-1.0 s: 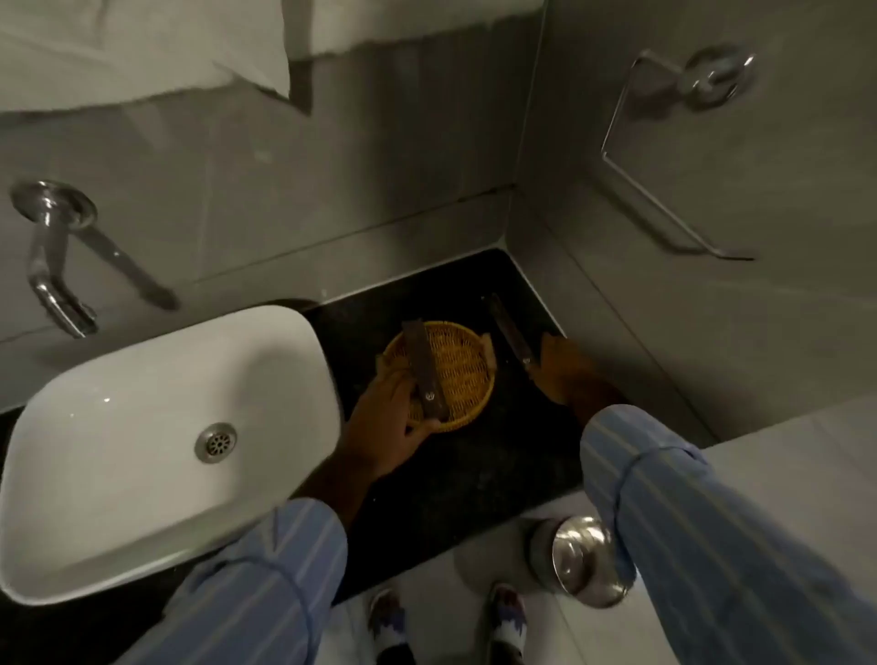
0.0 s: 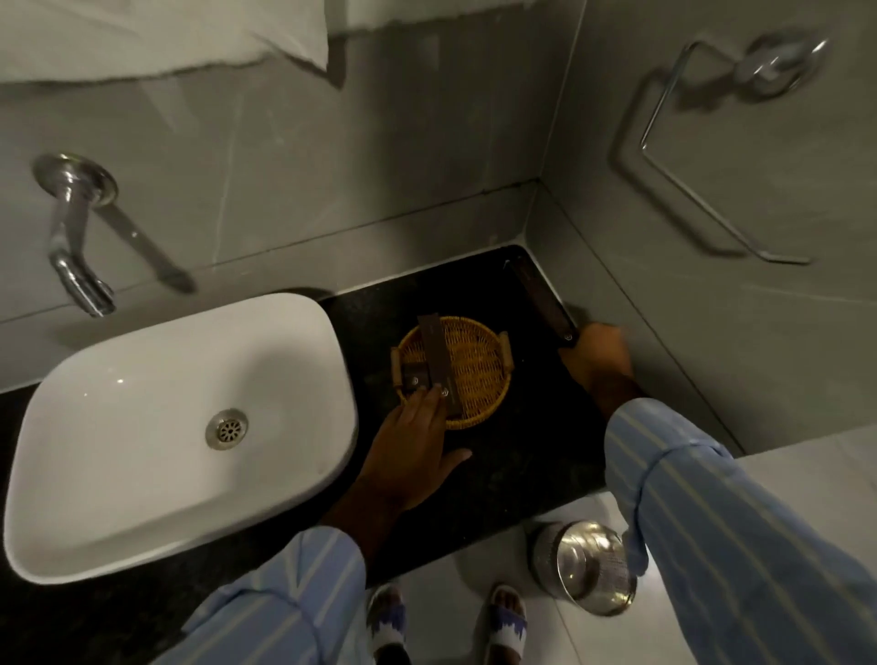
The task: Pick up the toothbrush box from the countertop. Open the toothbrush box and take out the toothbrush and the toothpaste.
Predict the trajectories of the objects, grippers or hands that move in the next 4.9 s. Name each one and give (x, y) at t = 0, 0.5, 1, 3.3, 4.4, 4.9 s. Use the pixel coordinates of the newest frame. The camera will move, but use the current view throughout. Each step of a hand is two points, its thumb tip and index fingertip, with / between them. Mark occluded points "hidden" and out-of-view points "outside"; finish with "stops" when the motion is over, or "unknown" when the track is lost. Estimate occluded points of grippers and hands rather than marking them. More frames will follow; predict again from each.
long dark brown toothbrush box: (544, 300) (539, 177) (552, 67) outside outside (630, 120)
white toothbrush: hidden hidden hidden (454, 10) outside (516, 99)
small red and blue toothpaste tube: hidden hidden hidden outside (451, 115) (493, 196)
left hand: (469, 449)/(444, 394) (468, 132)/(431, 108) outside outside (455, 97)/(457, 97) (495, 201)/(488, 201)
right hand: (569, 352)/(578, 352) (606, 232)/(602, 216) (681, 113)/(656, 103) outside outside (659, 133)/(630, 175)

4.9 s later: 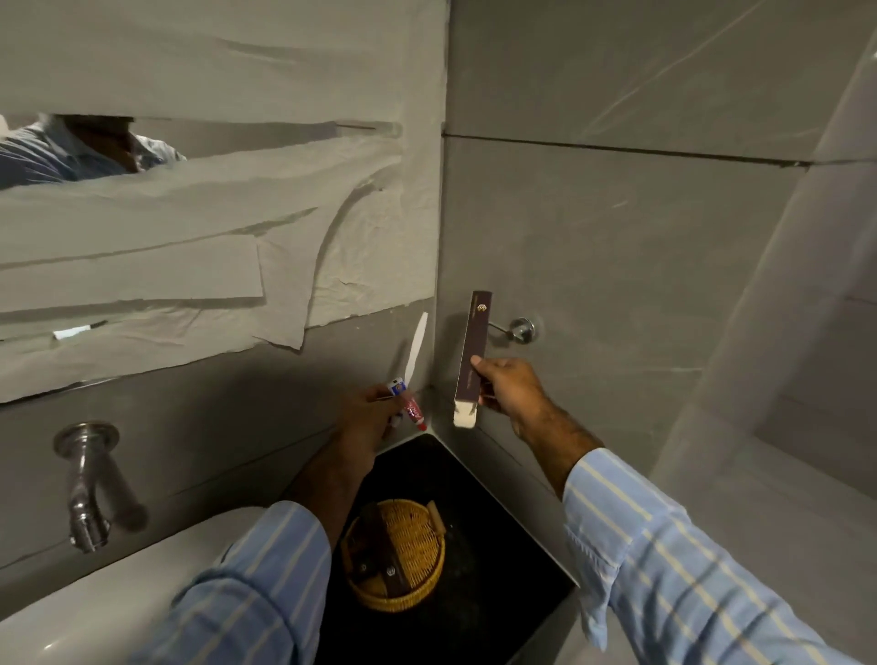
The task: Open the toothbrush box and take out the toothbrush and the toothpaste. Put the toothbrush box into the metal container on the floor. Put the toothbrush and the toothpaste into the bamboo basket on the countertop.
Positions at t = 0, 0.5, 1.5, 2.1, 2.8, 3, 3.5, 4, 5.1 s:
long dark brown toothbrush box: (473, 351) (552, 554) outside outside outside outside hidden hidden hidden
white toothbrush: (412, 361) (511, 527) outside (592, 649) (507, 541) (480, 521) (420, 487) (416, 500) (413, 510)
small red and blue toothpaste tube: (410, 404) (509, 571) outside outside (489, 514) (445, 480) (386, 491) (393, 512) (394, 514)
left hand: (411, 406)/(408, 407) (513, 560)/(509, 558) outside outside/(569, 660) (482, 520)/(479, 496) (444, 487)/(432, 470) (382, 481)/(383, 483) (391, 501)/(390, 495) (393, 502)/(392, 495)
right hand: (477, 368)/(471, 386) (566, 568)/(559, 577) outside (635, 661)/(636, 659) (501, 532)/(501, 531) (478, 515)/(477, 511) (420, 476)/(418, 482) (417, 487)/(419, 496) (407, 499)/(414, 504)

